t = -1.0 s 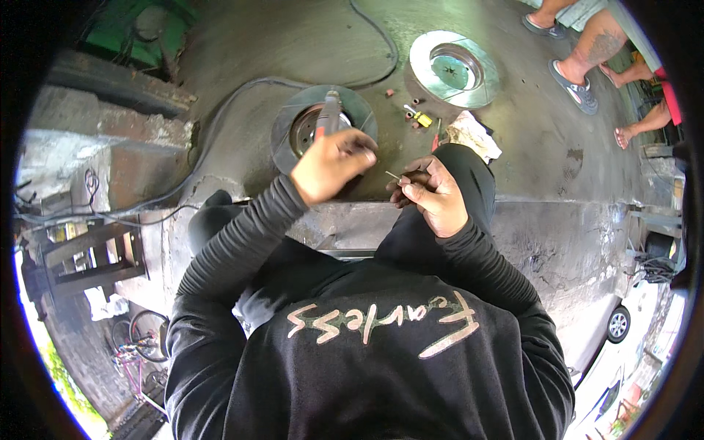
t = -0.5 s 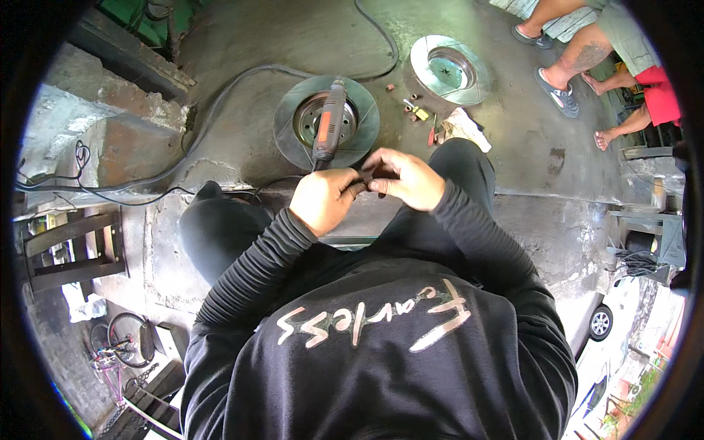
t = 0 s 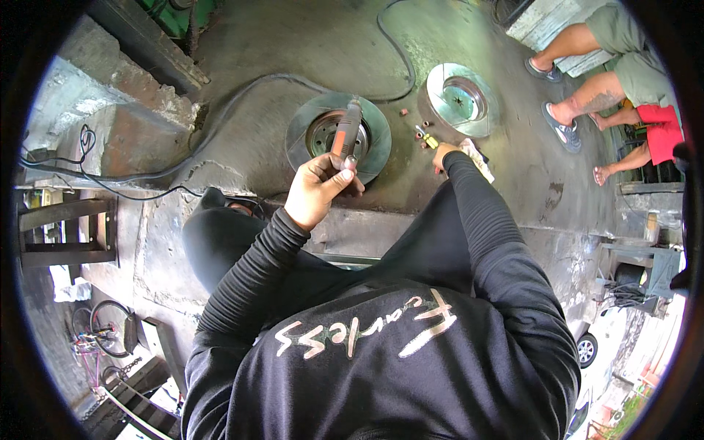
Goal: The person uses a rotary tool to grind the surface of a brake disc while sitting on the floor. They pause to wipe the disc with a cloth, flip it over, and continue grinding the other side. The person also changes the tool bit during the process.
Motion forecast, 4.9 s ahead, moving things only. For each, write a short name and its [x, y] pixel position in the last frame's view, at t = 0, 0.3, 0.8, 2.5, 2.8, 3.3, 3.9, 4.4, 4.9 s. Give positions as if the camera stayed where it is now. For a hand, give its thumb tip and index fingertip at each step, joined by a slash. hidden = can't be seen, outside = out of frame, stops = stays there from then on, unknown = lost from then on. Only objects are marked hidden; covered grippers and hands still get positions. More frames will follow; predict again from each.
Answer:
small sanding drum bit on a metal shank: [351, 163] [354, 161] [359, 179] [378, 218] [371, 207] [372, 216] [369, 194] [370, 202] [368, 215]
red-handled screwdriver: hidden hidden hidden [426, 201] [416, 197] [415, 199] [420, 184] [423, 199] [418, 208]
left hand: [351, 169]/[352, 173] [355, 174]/[349, 169] [359, 187]/[366, 173] [375, 221]/[382, 211] [365, 215]/[373, 202] [369, 217]/[374, 209] [364, 201]/[366, 197] [360, 210]/[363, 201] [360, 219]/[363, 214]
right hand: [435, 164]/[438, 163] [434, 160]/[441, 148] [453, 141]/[446, 135] [432, 209]/[431, 191] [418, 209]/[419, 191] [418, 208]/[415, 195] [434, 186]/[425, 181] [441, 203]/[437, 201] [432, 218]/[428, 208]

